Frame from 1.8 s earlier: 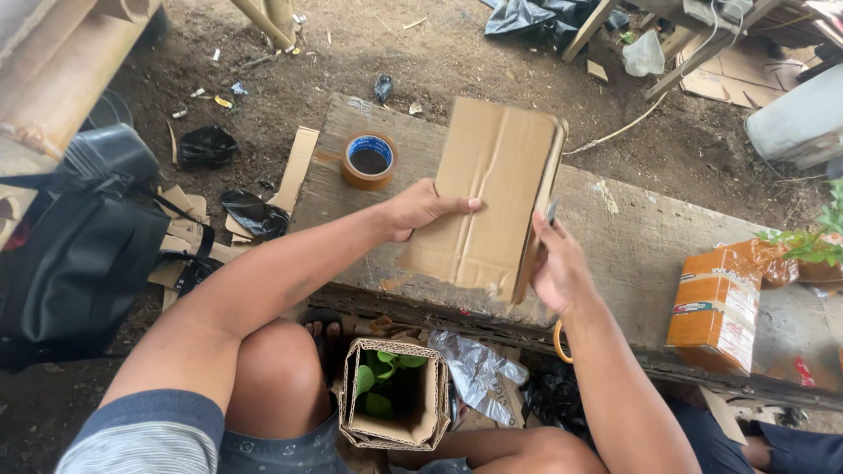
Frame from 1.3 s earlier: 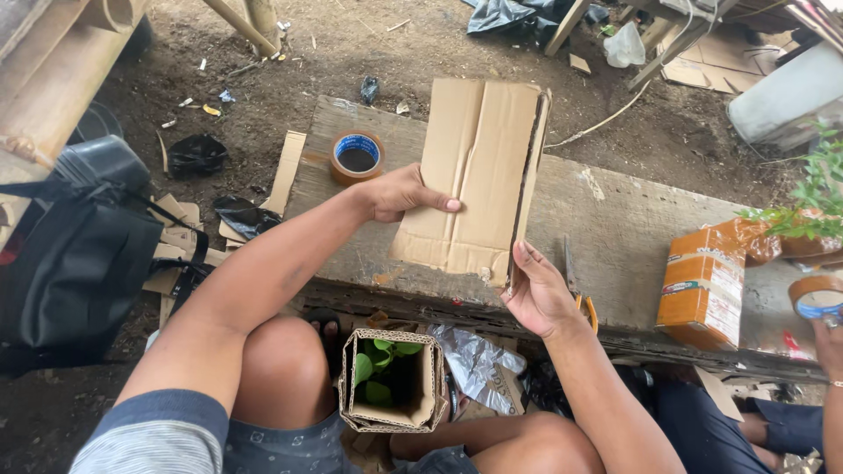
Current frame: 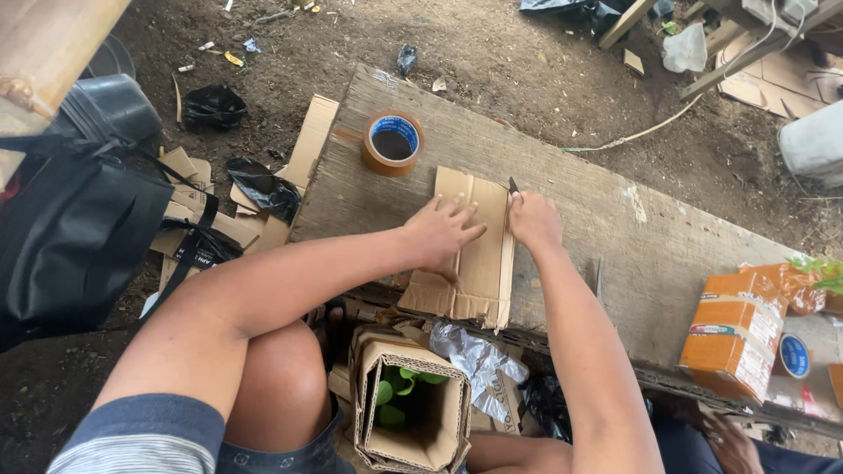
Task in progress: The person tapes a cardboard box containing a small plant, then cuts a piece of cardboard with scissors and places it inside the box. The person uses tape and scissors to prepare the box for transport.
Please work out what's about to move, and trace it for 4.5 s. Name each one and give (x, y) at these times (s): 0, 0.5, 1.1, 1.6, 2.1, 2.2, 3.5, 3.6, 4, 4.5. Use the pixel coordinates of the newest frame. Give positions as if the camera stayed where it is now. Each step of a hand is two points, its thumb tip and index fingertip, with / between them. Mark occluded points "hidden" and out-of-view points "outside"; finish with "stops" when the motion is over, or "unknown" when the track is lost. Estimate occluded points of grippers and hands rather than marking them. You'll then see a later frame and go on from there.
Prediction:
brown cardboard sheet: (464, 248) (464, 251) (464, 251) (464, 251) (464, 251) (464, 251) (543, 318) (530, 337) (576, 310) (539, 331)
dark cutter blade: (514, 188) (510, 199) (510, 215) (497, 301) hidden hidden hidden hidden (732, 280) (670, 277)
long thin cardboard strip: hidden hidden hidden hidden hidden hidden hidden hidden (618, 304) (594, 258)
left hand: (459, 289)/(476, 226) (456, 297)/(482, 226) (454, 299)/(483, 231) (451, 303)/(483, 236) (462, 335)/(494, 255) (467, 335)/(500, 266) (566, 311)/(566, 290) (579, 307)/(541, 295) (581, 312)/(561, 298) (563, 309)/(540, 291)
right hand: (515, 192)/(516, 204) (503, 204)/(515, 215) (501, 216)/(508, 230) (494, 307)/(499, 325) (535, 336)/(526, 364) (541, 316)/(533, 347) (591, 288)/(653, 305) (589, 283)/(649, 300) (633, 261)/(680, 284) (592, 270)/(641, 292)

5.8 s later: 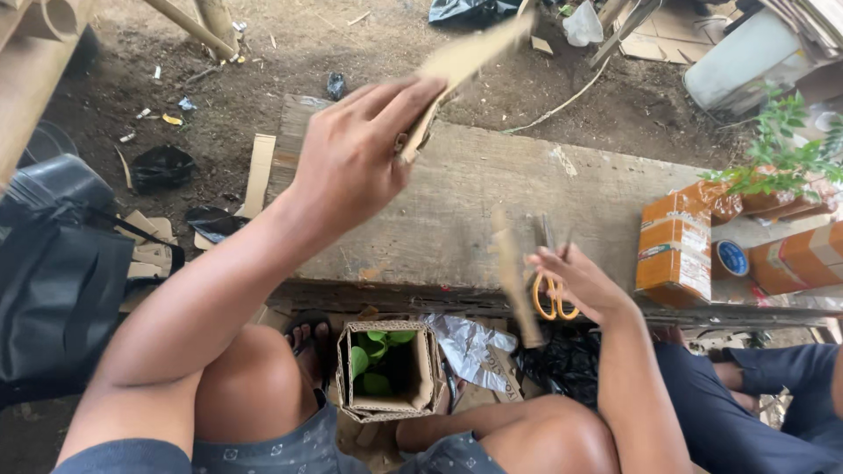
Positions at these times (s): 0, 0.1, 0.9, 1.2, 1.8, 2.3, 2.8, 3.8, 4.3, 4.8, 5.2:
brown cardboard sheet: (461, 66) (447, 82) (421, 221) (421, 221) (421, 221) (417, 224) (469, 185) (458, 154) (493, 85) (411, 88) (449, 99)
orange-handled scissors: (552, 274) (552, 274) (552, 274) (552, 274) (552, 274) (552, 274) (552, 274) (552, 274) (557, 272) (603, 242) (481, 251)
dark cutter blade: (566, 245) (554, 233) (568, 203) (513, 216) (502, 214) (531, 226) (565, 219) (504, 244) (470, 257) stops
long thin cardboard strip: (514, 276) (489, 279) (461, 378) stops
left hand: (426, 133)/(449, 98) (452, 169)/(489, 133) (455, 252)/(451, 231) (488, 245)/(482, 253) (483, 234)/(480, 255) (405, 308)/(449, 259) (427, 160)/(440, 132) (431, 168)/(435, 180) (485, 155)/(476, 143) (422, 146)/(422, 144) (441, 160)/(435, 149)
right hand: (554, 246)/(552, 249) (558, 229)/(544, 245) (572, 213)/(547, 198) (517, 224)/(494, 215) (512, 223)/(508, 227) (535, 225)/(522, 222) (571, 227)/(566, 208) (511, 229)/(509, 214) (540, 288)/(570, 273) (579, 236)/(544, 239) (474, 243)/(457, 242)

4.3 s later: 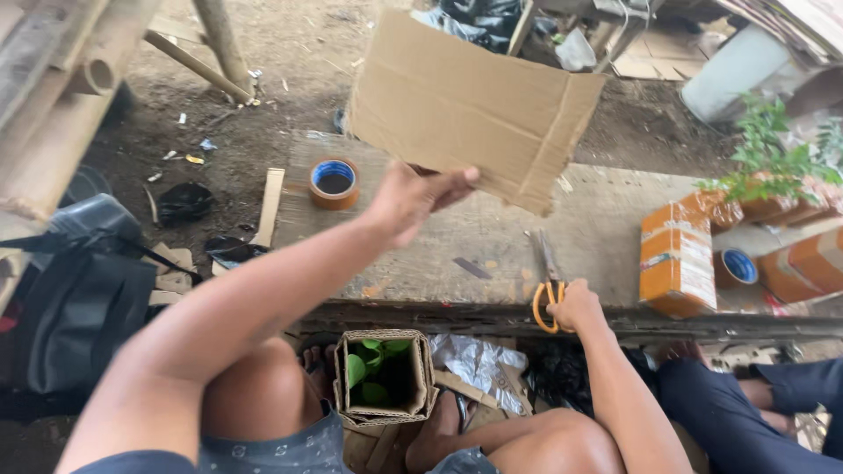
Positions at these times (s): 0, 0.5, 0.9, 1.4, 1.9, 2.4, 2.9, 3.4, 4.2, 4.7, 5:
brown cardboard sheet: (472, 112) (401, 119) (435, 126) (443, 134) (446, 129) (433, 113) (444, 125) (442, 126) (418, 157) (431, 179) (437, 180)
orange-handled scissors: (549, 282) (556, 233) (452, 246) (480, 243) (479, 243) (484, 250) (484, 242) (483, 243) (477, 253) (493, 260) (501, 259)
left hand: (467, 174)/(460, 163) (413, 169)/(413, 168) (429, 180)/(426, 172) (437, 185)/(433, 175) (436, 186)/(435, 175) (424, 174)/(426, 169) (433, 184)/(433, 176) (430, 183)/(431, 177) (462, 214)/(460, 218) (456, 219)/(449, 209) (460, 219)/(457, 212)
right hand: (542, 303)/(572, 286) (562, 244)/(533, 249) (464, 254)/(452, 257) (486, 248)/(477, 262) (484, 247)/(473, 257) (485, 254)/(477, 257) (486, 246)/(480, 263) (479, 247)/(478, 271) (469, 250)/(468, 281) (486, 250)/(469, 293) (491, 251)/(474, 290)

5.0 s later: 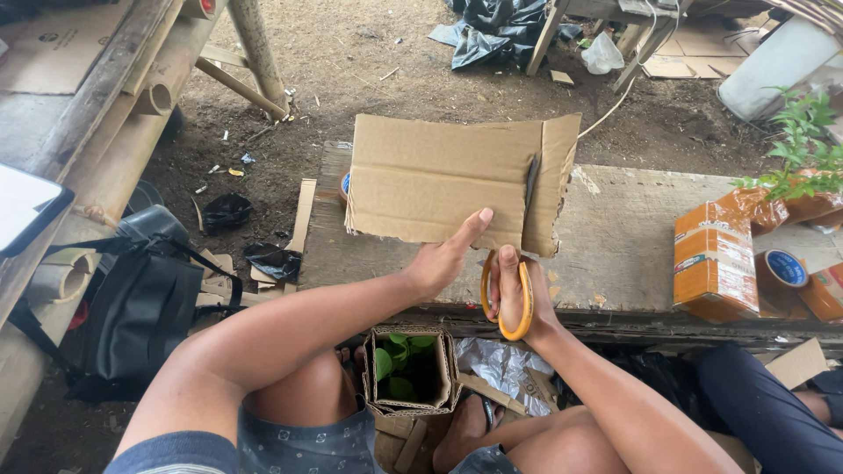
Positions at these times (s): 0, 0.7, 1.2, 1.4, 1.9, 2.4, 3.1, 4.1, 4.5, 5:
brown cardboard sheet: (460, 182) (439, 151) (457, 178) (467, 188) (477, 205) (441, 173) (433, 112) (482, 134) (484, 138) (468, 145)
orange-handled scissors: (516, 248) (512, 249) (521, 242) (535, 239) (546, 244) (544, 240) (505, 273) (506, 256) (507, 259) (504, 263)
left hand: (482, 218)/(480, 213) (474, 196)/(477, 193) (476, 208)/(479, 210) (489, 227)/(495, 227) (501, 239)/(512, 248) (474, 214)/(472, 198) (423, 157)/(438, 164) (474, 197)/(486, 194) (474, 200)/(486, 197) (453, 172)/(462, 184)
right hand: (512, 248)/(498, 288) (544, 239)/(492, 286) (551, 237)/(486, 264) (557, 234)/(490, 238) (557, 231)/(501, 245) (557, 233)/(521, 262) (503, 280)/(501, 301) (490, 270)/(498, 280) (489, 276)/(503, 289) (489, 273)/(509, 305)

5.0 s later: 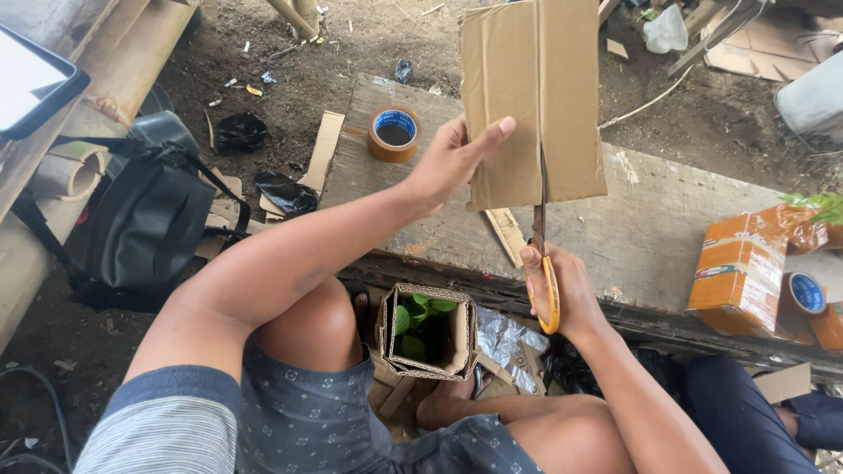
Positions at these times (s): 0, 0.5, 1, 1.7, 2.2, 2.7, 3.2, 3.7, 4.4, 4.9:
brown cardboard sheet: (533, 103) (536, 125) (518, 82) (540, 120) (544, 123) (549, 124) (512, 91) (534, 108) (555, 118) (563, 144)
orange-handled scissors: (540, 240) (542, 246) (539, 246) (548, 240) (546, 243) (547, 240) (526, 257) (542, 247) (550, 242) (556, 228)
left hand: (511, 131)/(514, 147) (517, 155)/(521, 169) (493, 106)/(501, 124) (523, 158)/(528, 169) (522, 161)/(524, 175) (530, 172)/(540, 169) (495, 124)/(483, 103) (488, 141)/(494, 118) (501, 151)/(516, 146) (512, 180)/(525, 178)
right hand: (525, 247)/(535, 282) (530, 251)/(535, 286) (532, 257)/(530, 284) (545, 251)/(532, 276) (533, 253)/(539, 288) (540, 245)/(540, 283) (547, 255)/(518, 293) (571, 251)/(533, 287) (582, 244)/(534, 276) (596, 225)/(533, 261)

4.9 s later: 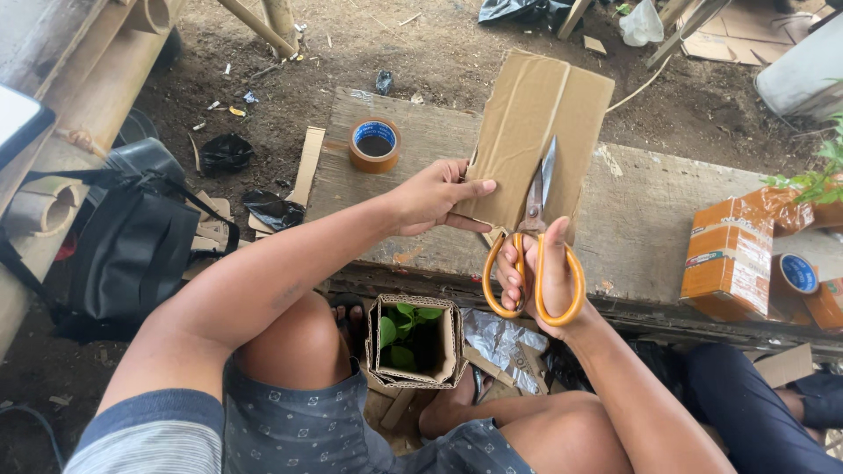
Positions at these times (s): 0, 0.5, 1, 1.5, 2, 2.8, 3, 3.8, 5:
brown cardboard sheet: (536, 142) (538, 145) (524, 152) (533, 134) (518, 181) (512, 201) (513, 204) (520, 213) (439, 279)
orange-handled scissors: (535, 226) (537, 228) (529, 231) (536, 233) (529, 252) (512, 248) (513, 247) (519, 246) (564, 226)
left hand: (489, 182)/(502, 178) (501, 195)/(505, 165) (477, 156)/(475, 156) (497, 171)/(476, 166) (472, 189)/(462, 174) (479, 175)/(474, 184) (482, 180)/(476, 189) (490, 194)/(483, 203) (473, 203)/(476, 183)
right hand: (573, 220)/(516, 261) (556, 220)/(522, 266) (561, 224)/(515, 268) (545, 236)/(526, 273) (562, 243)/(522, 291) (520, 247)/(511, 290) (516, 246)/(511, 287) (522, 243)/(515, 286) (535, 235)/(529, 246)

